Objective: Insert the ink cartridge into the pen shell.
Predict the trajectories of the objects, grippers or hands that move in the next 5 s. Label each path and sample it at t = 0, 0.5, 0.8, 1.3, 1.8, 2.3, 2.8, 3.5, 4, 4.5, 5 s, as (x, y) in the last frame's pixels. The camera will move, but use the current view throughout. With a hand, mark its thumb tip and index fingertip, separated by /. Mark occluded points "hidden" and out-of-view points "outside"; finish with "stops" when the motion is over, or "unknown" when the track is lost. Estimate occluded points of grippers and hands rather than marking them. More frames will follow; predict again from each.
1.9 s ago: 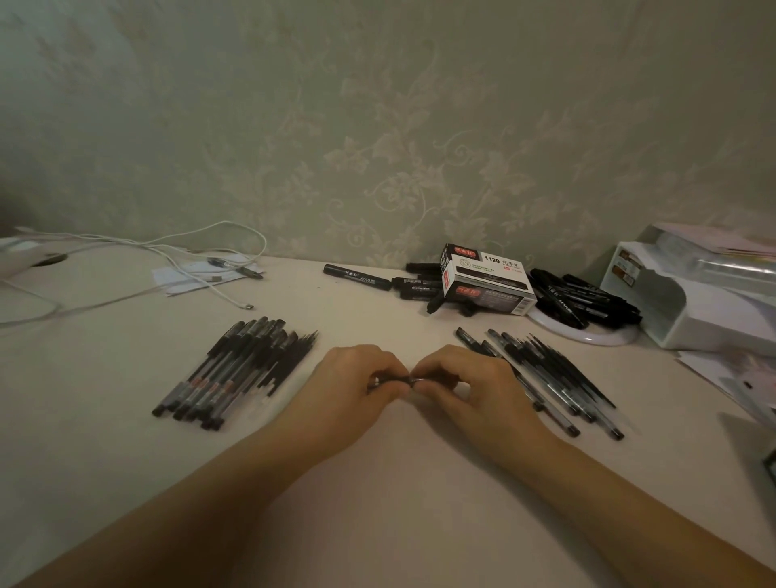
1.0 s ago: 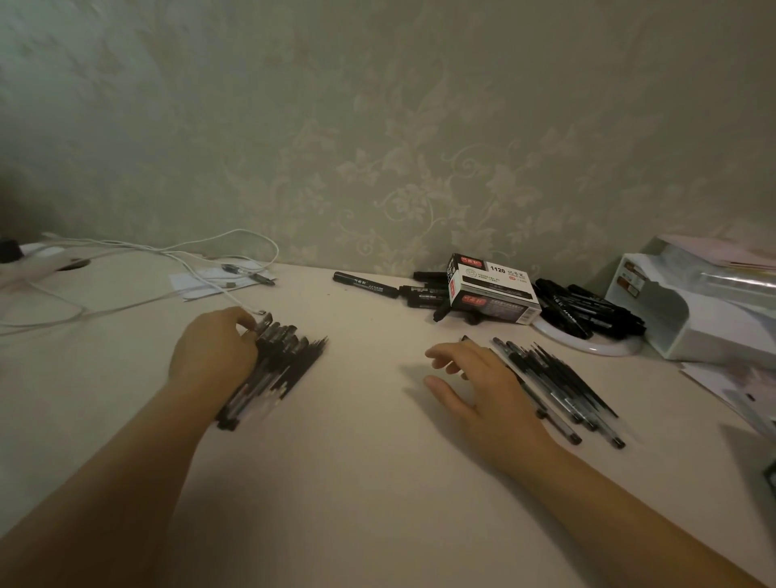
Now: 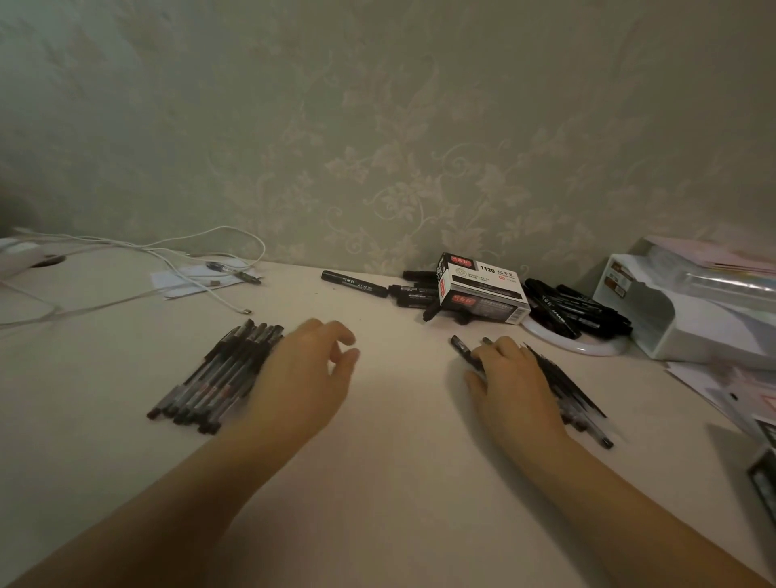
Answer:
clear pen barrel with black grip: (475, 361) (397, 363) (388, 365) (386, 385) (383, 385) (384, 368) (391, 379) stops
pen cap with black clip: (460, 347) (383, 331) (416, 351) (414, 380) (420, 381) (419, 384) hidden hidden hidden hidden hidden
silver cone pen tip: hidden hidden hidden hidden hidden (409, 356) (419, 376) (418, 376) (417, 368) (414, 373) (416, 376)
left hand: (355, 344)/(354, 336) (401, 356)/(401, 373) (397, 364)/(403, 370) (409, 387)/(406, 392) (412, 381)/(378, 394) (391, 371)/(382, 372) (405, 380)/(403, 378) (408, 377)/(406, 388) (406, 380)/(395, 379) (404, 376)/(403, 383) (405, 377)/(404, 386)
right hand: (469, 365)/(472, 354) (403, 373)/(403, 367) (410, 370)/(409, 361) (409, 383)/(408, 386) (413, 375)/(412, 381) (416, 382)/(417, 381) (416, 363)/(413, 379) (417, 364)/(419, 385) (409, 375)/(407, 360) (414, 366)/(410, 363) (415, 368)/(414, 374)

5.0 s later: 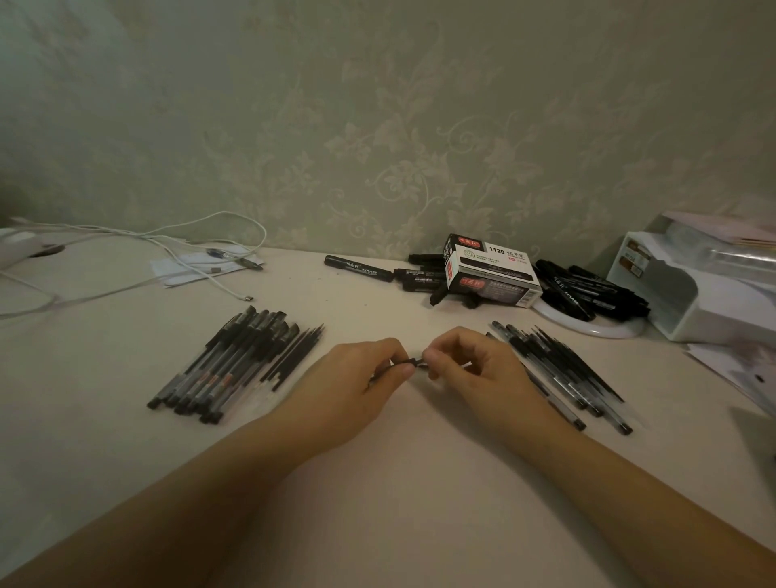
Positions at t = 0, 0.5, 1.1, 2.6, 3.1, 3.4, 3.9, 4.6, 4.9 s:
clear pen barrel with black grip: (393, 366) (396, 366) (398, 352) (397, 346) (307, 315) (303, 332) (338, 320) (387, 348) (406, 347)
silver cone pen tip: (423, 361) (425, 361) hidden (424, 377) stops
thin ink cartridge: hidden hidden (421, 341) (519, 309) (525, 331) hidden hidden hidden hidden
thin black ink cartridge: hidden hidden hidden hidden hidden hidden (358, 324) (473, 320) (476, 320)
left hand: (412, 363)/(411, 372) (412, 363)/(421, 360) (397, 351)/(422, 339) (402, 343)/(422, 320) (318, 314)/(310, 319) (313, 337)/(295, 343) (348, 323)/(331, 346) (401, 335)/(420, 337) (409, 343)/(429, 340)
right hand: (422, 353)/(422, 359) (424, 354)/(421, 358) (429, 359)/(427, 357) (526, 316)/(527, 321) (535, 330)/(539, 339) (465, 328)/(461, 332) (427, 339)/(424, 342) (476, 311)/(466, 312) (478, 314)/(466, 314)

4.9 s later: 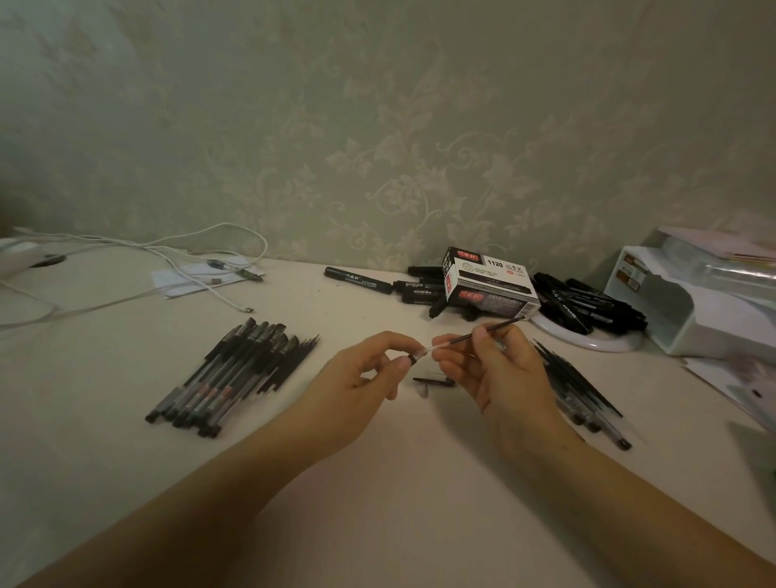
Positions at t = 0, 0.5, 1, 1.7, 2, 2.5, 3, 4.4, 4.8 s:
clear pen barrel with black grip: (405, 361) (408, 368) (401, 354) (402, 374) (402, 377) (393, 383) (394, 383) (377, 369) (381, 376)
silver cone pen tip: (423, 392) (423, 392) (420, 390) (438, 355) (423, 368) (423, 378) (423, 378) (407, 356) (409, 370)
thin black ink cartridge: (475, 333) (471, 331) (417, 340) (421, 366) hidden hidden hidden hidden hidden
left hand: (409, 357)/(429, 354) (411, 362)/(430, 361) (400, 350)/(419, 339) (408, 366)/(430, 361) (408, 375)/(421, 367) (414, 382)/(422, 375) (415, 382)/(425, 376) (387, 364)/(406, 349) (393, 373)/(414, 361)
right hand: (477, 327)/(465, 327) (466, 327)/(458, 329) (409, 396)/(409, 382) (440, 354)/(436, 345) (426, 372)/(421, 363) (422, 355)/(424, 398) (420, 356)/(432, 400) (424, 380)/(423, 371) (423, 377)/(422, 374)

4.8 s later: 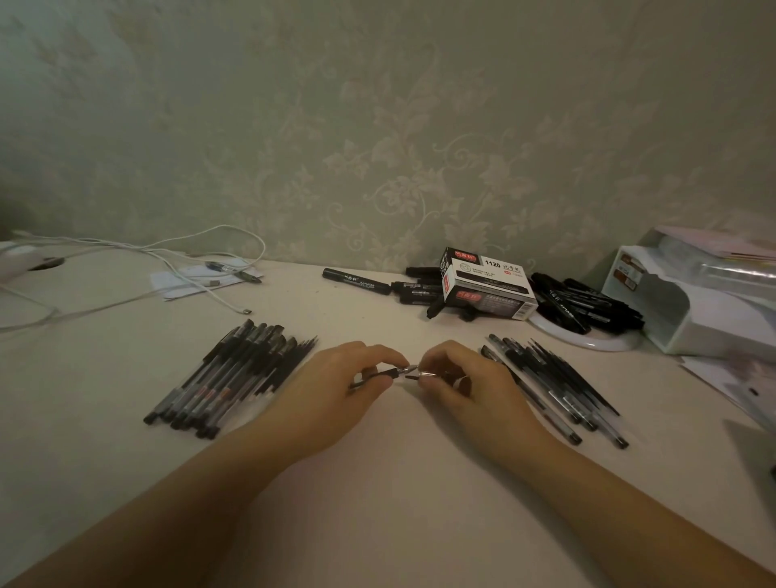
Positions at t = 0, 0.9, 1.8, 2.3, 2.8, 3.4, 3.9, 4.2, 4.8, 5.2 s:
clear pen barrel with black grip: (378, 376) (387, 381) (330, 326) (277, 340) (268, 360) (254, 389) stops
pen cap with black clip: (422, 375) (421, 380) (352, 314) hidden hidden hidden hidden hidden hidden hidden
clear pen barrel with black grip: (531, 395) (531, 395) (531, 395) (531, 395) (531, 395) (485, 363) (395, 405) (384, 383) (370, 366) (375, 371)
pen cap with black clip: (488, 355) (488, 355) (488, 355) (488, 355) (488, 355) (478, 357) (421, 353) (417, 372) (421, 362) (412, 381)
left hand: (390, 374)/(411, 361) (400, 379)/(409, 387) (332, 324)/(333, 317) (265, 340)/(264, 334) (354, 352)/(353, 356) (357, 359)/(354, 354) (422, 385)/(418, 360) (401, 383)/(408, 384) (396, 376)/(377, 365) (387, 371)/(379, 371)
right hand: (421, 377)/(419, 375) (418, 380)/(411, 379) (423, 360)/(419, 342) (421, 369)/(413, 365) (486, 357)/(487, 342) (497, 369)/(484, 350) (410, 364)/(413, 338) (402, 376)/(407, 378) (422, 364)/(428, 362) (424, 367)/(428, 354)

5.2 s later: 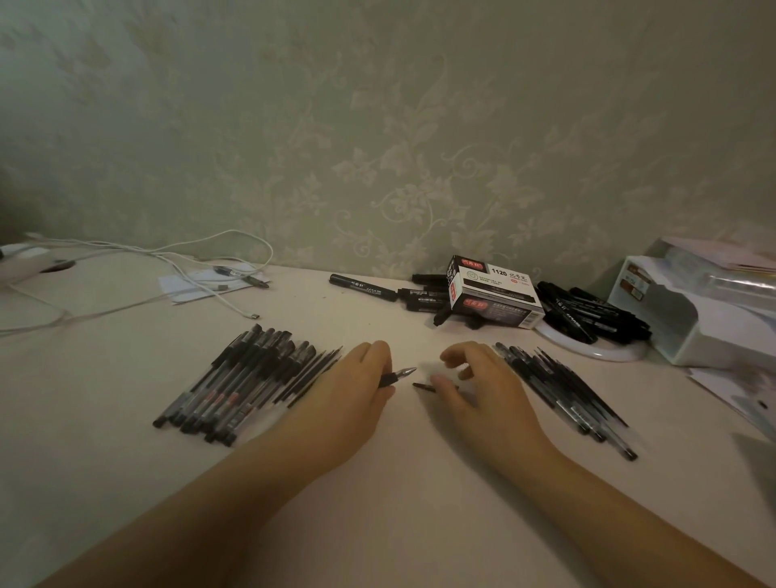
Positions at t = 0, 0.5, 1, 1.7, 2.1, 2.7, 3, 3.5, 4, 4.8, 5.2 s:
clear pen barrel with black grip: (387, 379) (402, 385) (403, 383) (402, 384) (401, 384) (390, 371) (390, 372) (397, 369) (389, 369) (323, 360) (392, 348)
silver cone pen tip: (407, 371) (422, 384) (423, 383) (421, 383) (426, 378) (425, 388) (424, 394) (424, 403) stops
thin ink cartridge: hidden hidden hidden hidden hidden (421, 358) (421, 359) (440, 349) (513, 343) hidden hidden
thin black ink cartridge: hidden hidden hidden hidden hidden hidden hidden hidden hidden (332, 364) (429, 339)
left hand: (396, 379)/(387, 378) (419, 386)/(417, 388) (417, 383)/(418, 391) (415, 385)/(412, 387) (415, 383)/(412, 387) (397, 366)/(417, 354) (398, 367)/(416, 355) (413, 368)/(440, 346) (401, 364)/(414, 343) (316, 357)/(310, 360) (412, 347)/(401, 344)
right hand: (432, 375)/(436, 362) (421, 377)/(415, 394) (423, 372)/(417, 382) (419, 378)/(418, 367) (424, 381)/(420, 376) (429, 382)/(423, 383) (412, 402)/(405, 398) (427, 356)/(415, 354) (499, 331)/(497, 336) (475, 358)/(473, 354) (431, 353)/(425, 342)

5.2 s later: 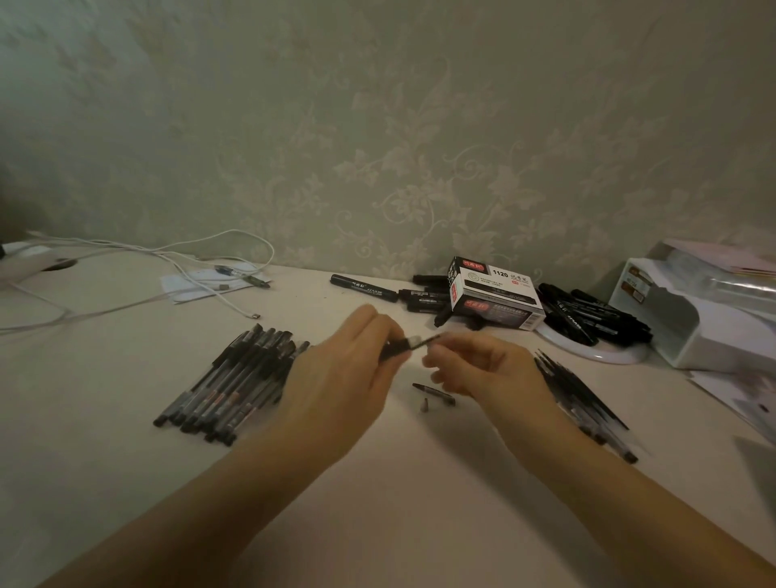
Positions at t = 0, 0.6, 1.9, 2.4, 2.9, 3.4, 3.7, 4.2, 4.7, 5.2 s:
clear pen barrel with black grip: (393, 349) (396, 366) (390, 367) (394, 374) (398, 376) (399, 377) (398, 376) (400, 376) (384, 367) (382, 371)
pen cap with black clip: (434, 393) (434, 393) (434, 393) (434, 393) (434, 393) (434, 393) (434, 393) (434, 393) (434, 393) (440, 365)
silver cone pen tip: (426, 405) (426, 405) (421, 402) (440, 357) (425, 372) (425, 373) (422, 375) (425, 375) (413, 359) (410, 365)
thin black ink cartridge: (429, 341) (457, 346) (418, 356) (422, 365) hidden hidden hidden hidden hidden hidden
left hand: (412, 348)/(402, 345) (418, 367)/(417, 356) (405, 362)/(415, 362) (413, 368)/(422, 366) (413, 375)/(423, 373) (416, 377)/(425, 375) (414, 376)/(422, 372) (420, 378)/(427, 376) (397, 363)/(405, 358) (391, 368)/(396, 362)
right hand: (431, 354)/(426, 344) (473, 331)/(462, 332) (407, 406)/(414, 398) (443, 354)/(436, 348) (423, 369)/(421, 372) (424, 366)/(423, 383) (422, 370)/(420, 378) (425, 367)/(425, 388) (430, 376)/(431, 371) (435, 371)/(428, 361)

